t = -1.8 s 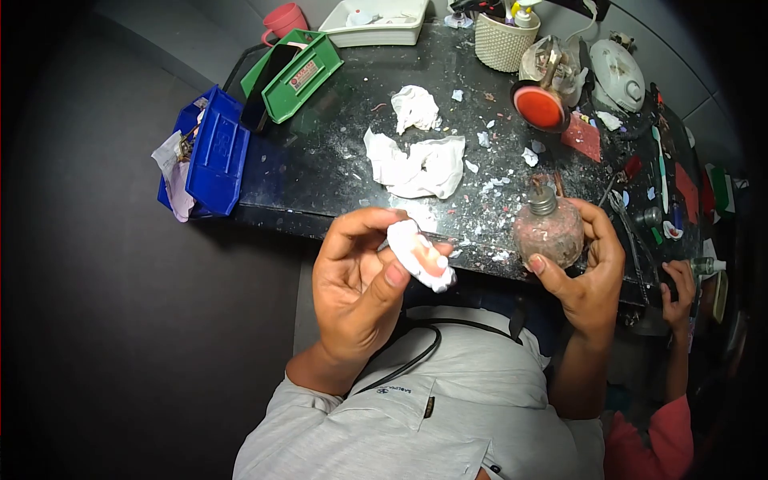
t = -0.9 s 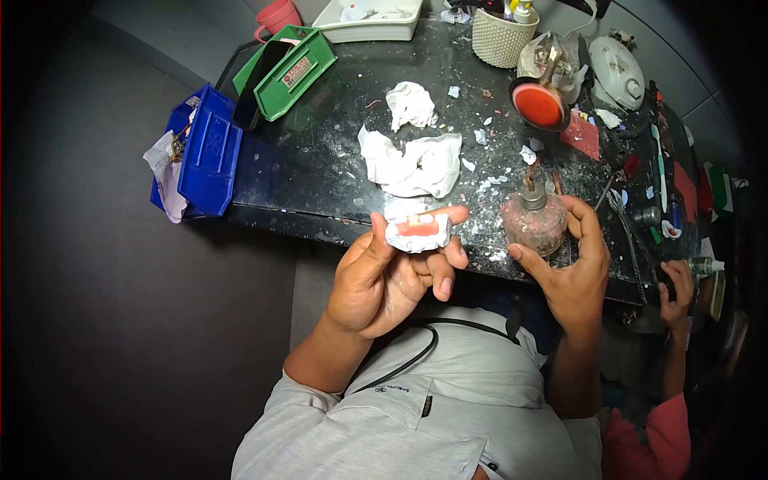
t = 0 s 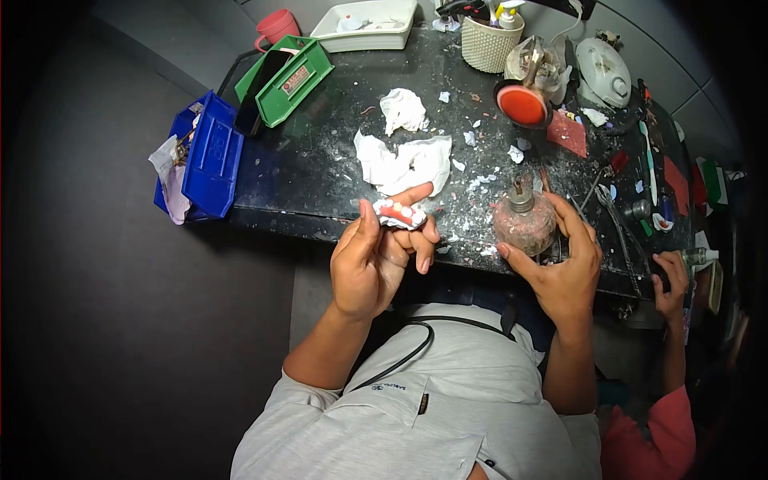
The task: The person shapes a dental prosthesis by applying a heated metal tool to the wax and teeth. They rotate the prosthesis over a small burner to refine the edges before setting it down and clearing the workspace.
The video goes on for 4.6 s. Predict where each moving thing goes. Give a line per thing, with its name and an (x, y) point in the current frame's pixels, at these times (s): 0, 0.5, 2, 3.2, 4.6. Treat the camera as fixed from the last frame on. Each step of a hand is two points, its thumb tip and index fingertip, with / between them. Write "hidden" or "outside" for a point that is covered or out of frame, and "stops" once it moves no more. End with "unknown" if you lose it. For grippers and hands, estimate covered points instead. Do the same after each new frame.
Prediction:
white dental cast with pink wax and teeth: (400, 215) (412, 196) (425, 239) (418, 232) (426, 229)
round glass spirit burner: (524, 221) (530, 223) (475, 261) stops
left hand: (356, 197)/(427, 190) (382, 195)/(416, 181) (409, 216)/(438, 212) (398, 209)/(443, 213) (398, 213)/(446, 207)
right hand: (509, 249)/(550, 199) (512, 250)/(550, 202) (469, 298)/(498, 228) (472, 301)/(500, 231) (474, 299)/(502, 233)

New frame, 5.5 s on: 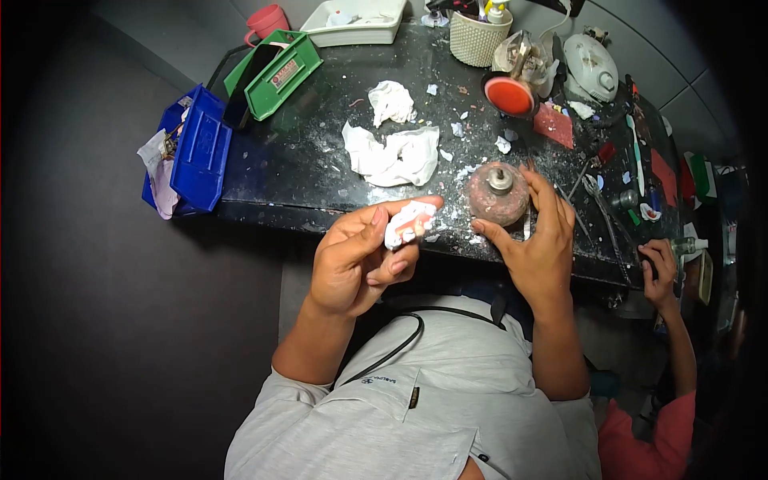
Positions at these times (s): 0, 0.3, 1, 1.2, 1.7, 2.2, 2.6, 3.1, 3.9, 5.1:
white dental cast with pink wax and teeth: (410, 224) (438, 344) (519, 270) (624, 184) (630, 157) stops
round glass spirit burner: (498, 196) (503, 195) (503, 195) (503, 195) (503, 195) (503, 195) (503, 195) (504, 192) (501, 157) (501, 157)
thin metal wax carver: (583, 224) (583, 224) (583, 224) (583, 224) (583, 224) (583, 224) (583, 224) (583, 224) (583, 224) (593, 155)
left hand: (374, 206)/(430, 202) (389, 332)/(463, 309) (499, 280)/(508, 237) (460, 228)/(474, 205) outside (354, 26)/(359, 32) (369, 33)/(372, 38) (388, 44)/(390, 50) (382, 39)/(383, 43) (357, 37)/(358, 44)
right hand: (482, 226)/(525, 179) (508, 237)/(545, 195) (543, 280)/(558, 251) (629, 192)/(641, 182) unknown

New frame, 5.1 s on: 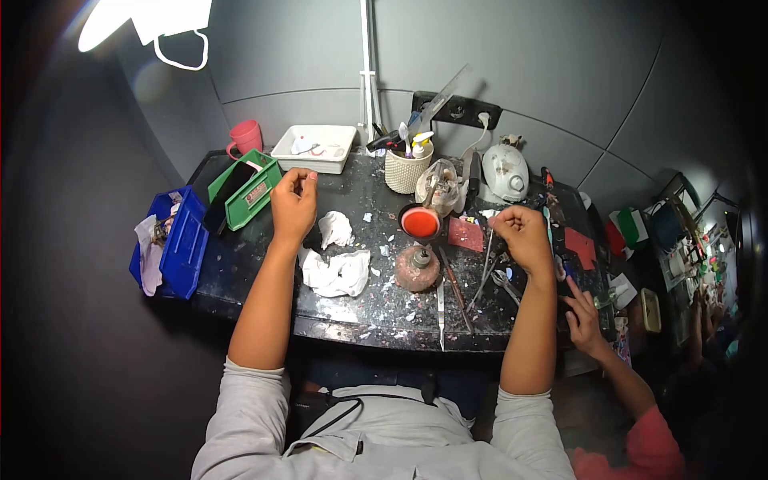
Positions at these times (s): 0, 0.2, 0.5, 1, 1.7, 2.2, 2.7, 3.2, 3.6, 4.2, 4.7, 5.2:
thin metal wax carver: (487, 254) (496, 252) (504, 232) (492, 252) (489, 287) (467, 319) stops
right hand: (490, 224)/(494, 226) (502, 210)/(504, 213) (523, 194)/(520, 197) (519, 195)/(519, 200) (496, 209)/(499, 213) (487, 222)/(489, 220) (471, 256)/(481, 257) (472, 257)/(479, 256) (468, 256)/(479, 256) (481, 229)/(482, 237) (475, 239)/(480, 245) (472, 243)/(480, 249)

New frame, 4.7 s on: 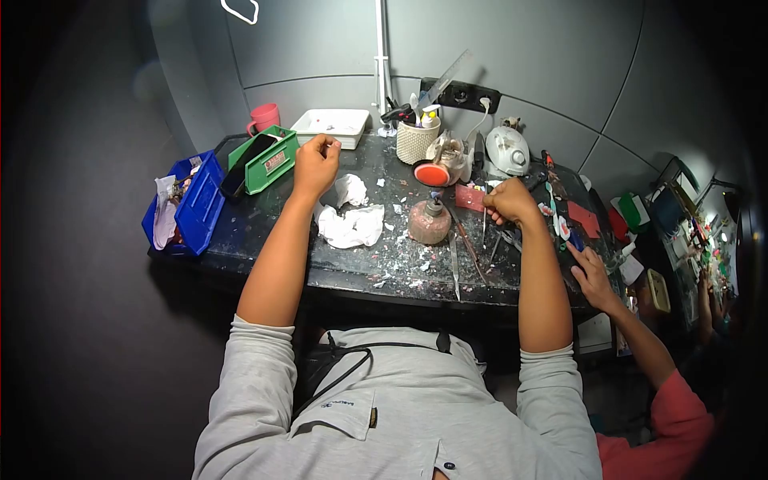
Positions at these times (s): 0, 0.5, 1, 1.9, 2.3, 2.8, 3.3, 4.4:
flat steel wax knife: (455, 266) (455, 266) (455, 266) (487, 241) stops
brown-handled dental tool: (468, 245) (468, 245) (468, 245) (492, 232) stops
left hand: (337, 143)/(335, 148) (340, 144)/(337, 148) (343, 144)/(340, 150) (345, 146)/(341, 151) (343, 146)/(341, 150) (328, 147)/(325, 147) (288, 157)/(261, 149) (297, 140)/(280, 123)
right hand: (483, 201)/(487, 207) (480, 205)/(488, 211) (485, 201)/(494, 209) (497, 216)/(516, 215) (545, 214)/(548, 201) (548, 219)/(558, 209) (546, 217)/(555, 205) (545, 216)/(555, 184)

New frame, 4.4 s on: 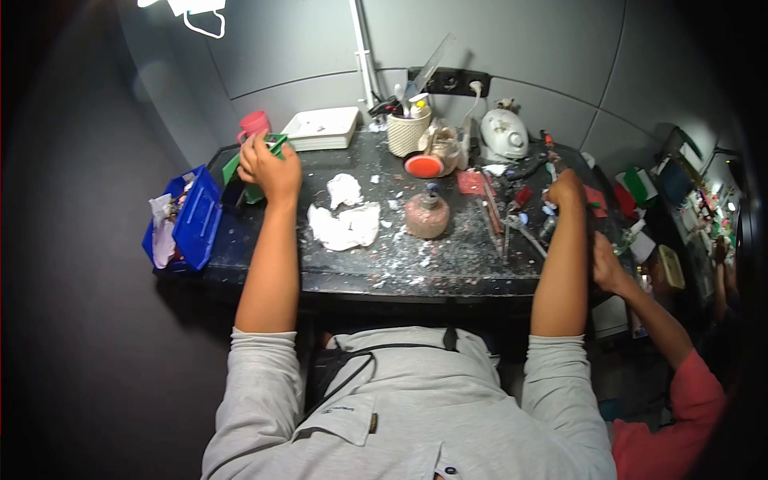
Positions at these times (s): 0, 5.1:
right hand: (548, 198)/(556, 164) (540, 182)/(553, 194)

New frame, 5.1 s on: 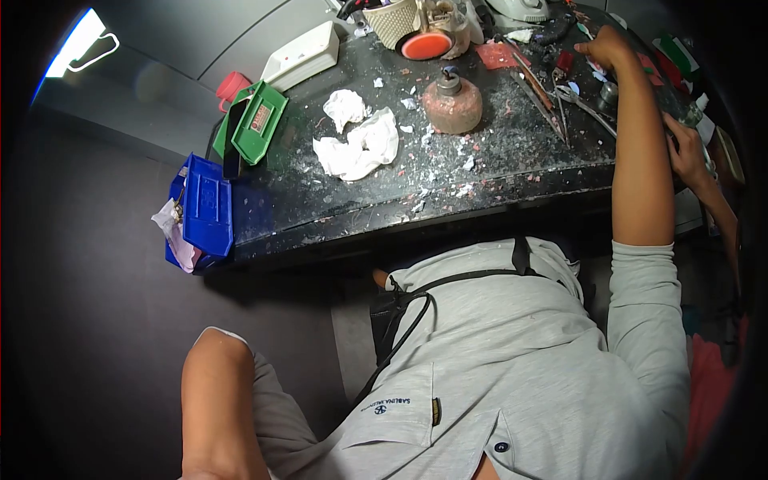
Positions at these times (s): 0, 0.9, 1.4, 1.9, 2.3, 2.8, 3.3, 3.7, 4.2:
large crumpled white tissue: (358, 149) (358, 149) (358, 149) (358, 149) (358, 149) (362, 151) (333, 93) (332, 88) (331, 85)
thin metal wax carver: (536, 82) (536, 82) (536, 82) (530, 68) (523, 68) (519, 70) (513, 72) (515, 71) (505, 65)
right hand: (578, 45)/(597, 58) (566, 39)/(578, 29) (543, 14)/(555, 15) (533, 88)/(547, 79) (534, 85)/(540, 77) (532, 91)/(537, 83) (528, 90)/(535, 84) (528, 90)/(539, 84) (529, 87)/(534, 78)

